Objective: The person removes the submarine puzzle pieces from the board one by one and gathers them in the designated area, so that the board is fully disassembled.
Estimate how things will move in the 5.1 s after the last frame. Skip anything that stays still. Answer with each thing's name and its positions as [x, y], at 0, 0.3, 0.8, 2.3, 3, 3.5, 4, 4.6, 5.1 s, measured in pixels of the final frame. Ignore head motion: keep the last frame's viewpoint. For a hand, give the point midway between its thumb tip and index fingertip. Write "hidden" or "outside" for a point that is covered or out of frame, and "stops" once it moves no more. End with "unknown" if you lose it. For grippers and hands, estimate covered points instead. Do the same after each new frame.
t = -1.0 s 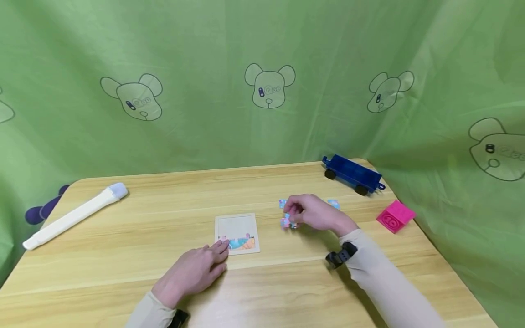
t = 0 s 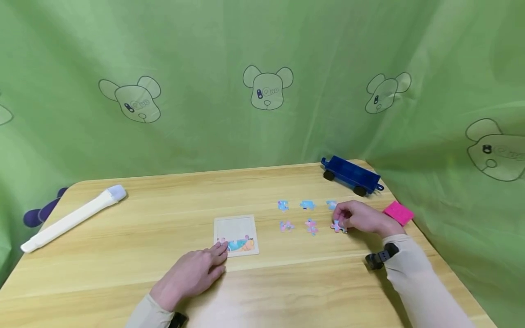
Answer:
right hand: [350, 221] [348, 220] [329, 216] [248, 240] [238, 243] [238, 243] [238, 243] [238, 238] [243, 236]

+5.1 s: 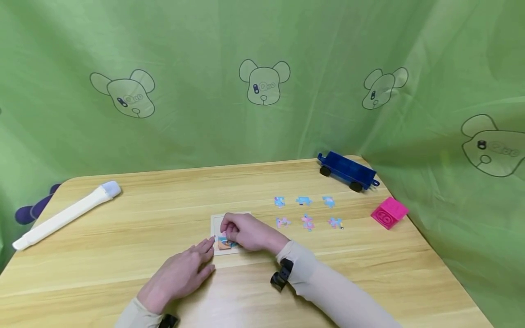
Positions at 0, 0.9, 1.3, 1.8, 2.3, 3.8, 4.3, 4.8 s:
orange and blue corner puzzle piece: [225, 242] [284, 244] stops
right hand: [239, 232] [298, 236] [299, 235] [290, 232] [265, 231] [244, 240] stops

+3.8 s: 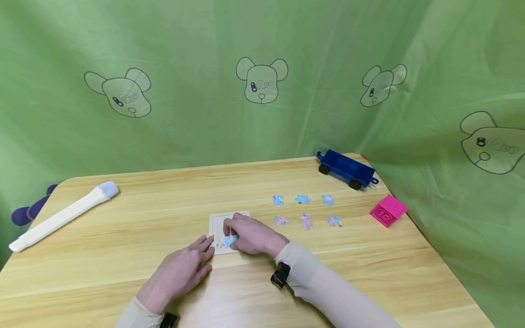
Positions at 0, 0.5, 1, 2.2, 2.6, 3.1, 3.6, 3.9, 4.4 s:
blue edge puzzle piece: [231, 241] [230, 241] [230, 242] [272, 237] [302, 240] [314, 245] stops
right hand: [242, 240] [244, 239] [244, 236] [287, 231] [316, 235] [328, 238] [326, 237] [322, 230] [287, 231]

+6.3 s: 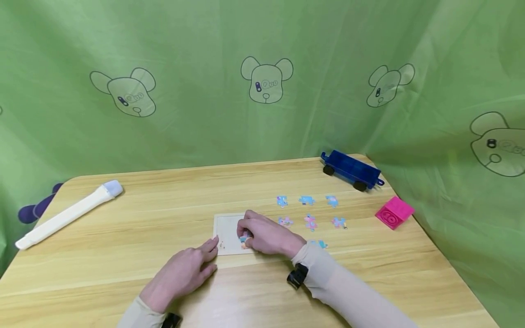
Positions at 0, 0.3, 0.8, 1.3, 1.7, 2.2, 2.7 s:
mostly orange corner puzzle piece: [245, 241] [246, 241] [266, 236] [298, 235] [320, 239] [343, 245] [345, 244]
right hand: [256, 239] [256, 237] [276, 231] [309, 228] [330, 231] [353, 235] [354, 234]

